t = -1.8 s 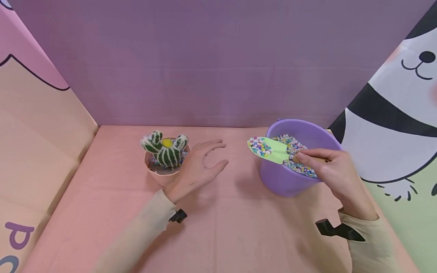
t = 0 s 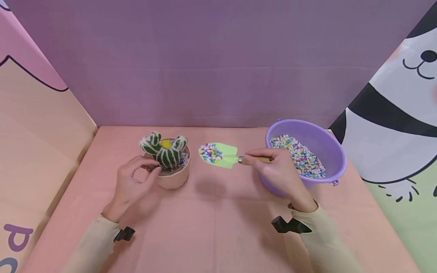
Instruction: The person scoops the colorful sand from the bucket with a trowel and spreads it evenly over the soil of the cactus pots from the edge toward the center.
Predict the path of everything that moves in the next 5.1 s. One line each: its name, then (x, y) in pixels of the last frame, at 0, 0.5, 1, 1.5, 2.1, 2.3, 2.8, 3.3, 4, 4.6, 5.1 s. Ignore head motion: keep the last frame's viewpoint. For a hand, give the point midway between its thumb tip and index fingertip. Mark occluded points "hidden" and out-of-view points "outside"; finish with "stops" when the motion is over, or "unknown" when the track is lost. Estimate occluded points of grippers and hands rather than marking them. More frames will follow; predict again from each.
green trowel with wooden handle: (232, 158) (219, 158) (213, 156) (208, 155) stops
left hand: (170, 165) (161, 160) (167, 160) (166, 161) (166, 164) (168, 165) (168, 162) (169, 162) (170, 164) stops
right hand: (251, 157) (236, 157) (228, 154) (223, 153) (221, 153) stops

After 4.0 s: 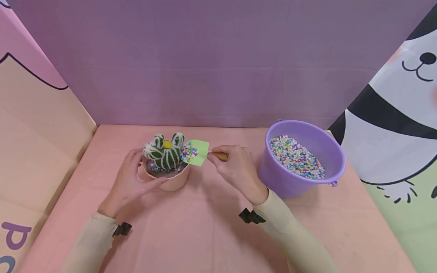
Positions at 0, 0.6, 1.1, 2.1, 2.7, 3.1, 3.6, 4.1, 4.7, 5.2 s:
green trowel with wooden handle: (204, 153) (204, 154) (204, 153) (205, 155) (206, 155) (205, 155) (206, 155) (204, 154) (213, 150) (224, 145)
left hand: (169, 163) (171, 161) (172, 162) (178, 162) (177, 163) (176, 163) (178, 165) (176, 164) (159, 148) (165, 143)
right hand: (217, 153) (217, 154) (218, 154) (219, 155) (219, 156) (219, 156) (219, 156) (219, 156) (227, 151) (239, 146)

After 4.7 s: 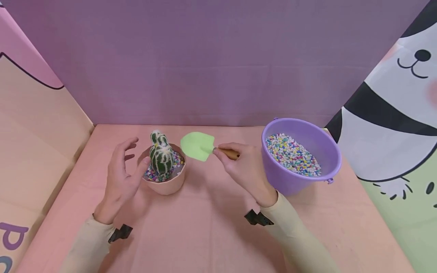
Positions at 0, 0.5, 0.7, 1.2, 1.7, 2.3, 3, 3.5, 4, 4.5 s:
green trowel with wooden handle: (209, 149) (220, 143) (225, 142) (240, 139) (260, 139) (284, 143) (304, 150) (318, 160) (302, 157) (299, 158)
left hand: (155, 148) (160, 142) (163, 141) (186, 148) (224, 168) (244, 163) (272, 154) (277, 153) stops
right hand: (223, 150) (235, 145) (240, 144) (255, 141) (276, 142) (298, 147) (319, 151) (330, 157) (313, 157) (310, 156)

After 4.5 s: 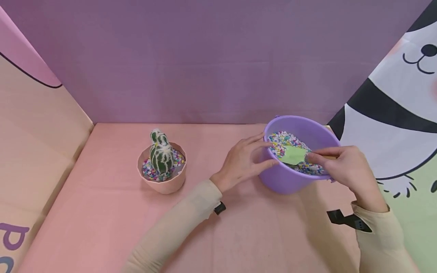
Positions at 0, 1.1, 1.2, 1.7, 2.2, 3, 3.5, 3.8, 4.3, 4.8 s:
green trowel with wooden handle: (301, 156) (313, 152) (313, 152) (315, 152) (312, 152) (301, 152) (294, 150) (288, 151) (279, 153) (268, 154)
left hand: (280, 153) (280, 154) (280, 154) (280, 153) (273, 151) (259, 154) (254, 157) (251, 158) (242, 160) (231, 164)
right hand: (313, 155) (332, 156) (331, 156) (333, 155) (331, 155) (319, 155) (311, 153) (307, 154) (297, 155) (286, 155)

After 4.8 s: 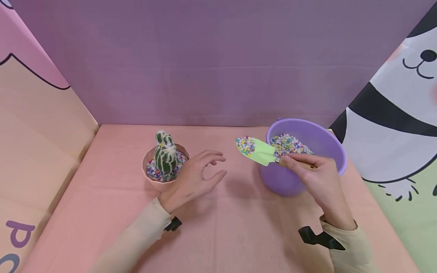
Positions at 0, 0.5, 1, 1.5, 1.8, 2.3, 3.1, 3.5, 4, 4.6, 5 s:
green trowel with wooden handle: (270, 155) (259, 157) (247, 160) (236, 163) (230, 162) (221, 162) (208, 159) (206, 158) stops
left hand: (234, 165) (225, 168) (218, 170) (209, 176) (195, 179) (159, 162) (169, 163) (168, 164) (170, 166) (171, 168) (174, 165)
right hand: (288, 156) (277, 158) (265, 160) (254, 163) (248, 163) (237, 161) (223, 159) (220, 158) stops

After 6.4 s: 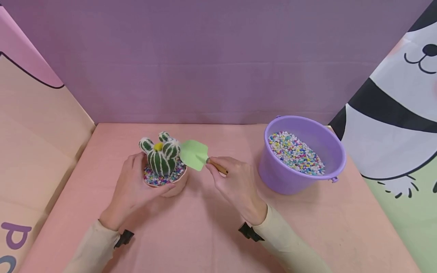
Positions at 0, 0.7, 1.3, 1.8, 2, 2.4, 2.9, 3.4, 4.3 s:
green trowel with wooden handle: (203, 159) (205, 158) (206, 158) (207, 158) (208, 157) (211, 155) (218, 155) (227, 155) (260, 148)
left hand: (171, 168) (169, 167) (170, 167) (168, 169) (166, 167) (159, 166) (167, 172) (191, 179) (223, 172)
right hand: (216, 162) (218, 162) (220, 162) (221, 161) (223, 160) (226, 159) (233, 157) (242, 157) (276, 149)

